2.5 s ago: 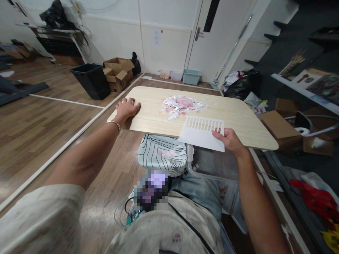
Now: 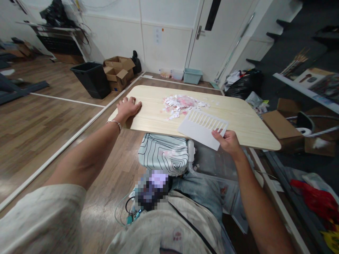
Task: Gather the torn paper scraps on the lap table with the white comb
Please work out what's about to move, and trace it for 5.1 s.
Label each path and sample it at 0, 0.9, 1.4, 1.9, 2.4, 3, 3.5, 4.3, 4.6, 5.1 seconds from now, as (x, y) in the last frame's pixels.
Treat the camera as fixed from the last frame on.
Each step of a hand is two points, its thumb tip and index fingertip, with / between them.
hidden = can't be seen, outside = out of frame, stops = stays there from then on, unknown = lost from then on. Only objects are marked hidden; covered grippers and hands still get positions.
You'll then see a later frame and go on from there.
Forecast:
white slotted plastic comb: (203, 128) (204, 134) (211, 123) (202, 132) (201, 134) (202, 132) (203, 133) (204, 129) stops
right hand: (209, 132)/(214, 140) (208, 137)/(207, 138) (215, 128)/(213, 129) (205, 135)/(202, 132) (205, 140)/(202, 135) (205, 135)/(203, 133) (206, 134)/(203, 133) (206, 133)/(206, 132) stops

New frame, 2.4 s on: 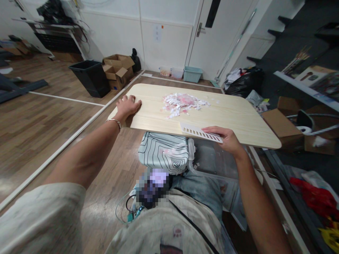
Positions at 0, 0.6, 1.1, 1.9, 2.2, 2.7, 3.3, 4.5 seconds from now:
white slotted plastic comb: (201, 133) (202, 131) (203, 131) (204, 128) (204, 128) (204, 128) (207, 132) (206, 123)
right hand: (205, 139)/(202, 133) (205, 133)/(203, 131) (206, 133)/(203, 132) (206, 132)/(206, 130) (206, 132)/(207, 130) (207, 132)/(206, 130) (210, 135)/(208, 134) (209, 128)/(208, 128)

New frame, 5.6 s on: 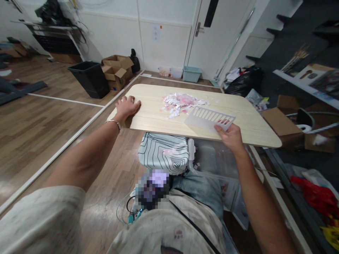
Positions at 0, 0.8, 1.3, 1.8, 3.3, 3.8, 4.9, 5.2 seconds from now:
white slotted plastic comb: (210, 119) (210, 119) (210, 119) (203, 117) (193, 110) (220, 115) (216, 119) (222, 113)
right hand: (211, 125)/(215, 124) (212, 125)/(216, 120) (211, 127)/(215, 123) (206, 125)/(210, 123) (199, 114)/(201, 112) (225, 120)/(228, 116) (221, 125)/(222, 121) (223, 122)/(227, 118)

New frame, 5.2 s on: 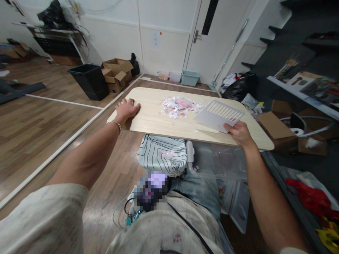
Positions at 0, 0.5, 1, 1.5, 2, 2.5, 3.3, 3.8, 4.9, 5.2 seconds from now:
white slotted plastic comb: (218, 116) (216, 131) (225, 136) (229, 136) (229, 133) (218, 121) (216, 119) (223, 116) (220, 119) (219, 118)
right hand: (219, 125)/(223, 121) (218, 131)/(217, 131) (232, 132)/(225, 133) (233, 129)/(231, 131) (227, 122)/(235, 128) (223, 124)/(226, 121) (222, 125)/(225, 123) (222, 122)/(233, 126) stops

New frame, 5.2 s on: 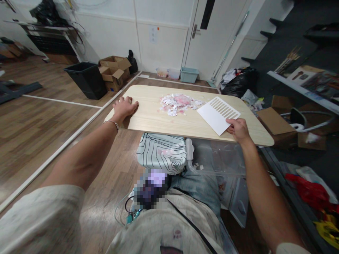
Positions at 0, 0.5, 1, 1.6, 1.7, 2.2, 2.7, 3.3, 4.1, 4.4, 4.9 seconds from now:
white slotted plastic comb: (219, 115) (217, 114) (212, 101) (195, 107) (196, 107) (206, 106) (202, 116) (201, 114) (194, 126) (198, 124) (202, 135)
right hand: (222, 121)/(234, 124) (219, 119)/(230, 124) (217, 101)/(216, 105) (204, 116)/(198, 109) (205, 116)/(200, 110) (210, 113)/(206, 108) (208, 116)/(207, 118) (207, 118)/(204, 117) (202, 127)/(198, 130) (205, 125)/(202, 126) (210, 141)/(203, 139)

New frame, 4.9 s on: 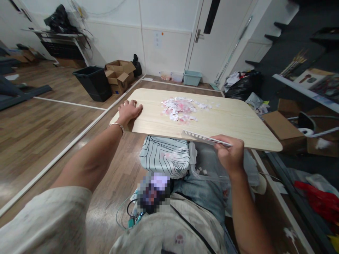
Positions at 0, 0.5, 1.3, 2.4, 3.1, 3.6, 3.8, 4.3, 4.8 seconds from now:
white slotted plastic comb: (206, 139) (202, 133) (200, 144) (205, 134) (199, 133) (184, 136) (183, 136) (180, 137) (187, 134)
right hand: (214, 145)/(207, 143) (211, 138)/(208, 138) (212, 149)/(210, 151) (212, 143)/(208, 141) (205, 143)/(200, 138) (192, 142)/(183, 137) (191, 143)/(183, 140) (189, 143)/(179, 138) (193, 142)/(185, 135)

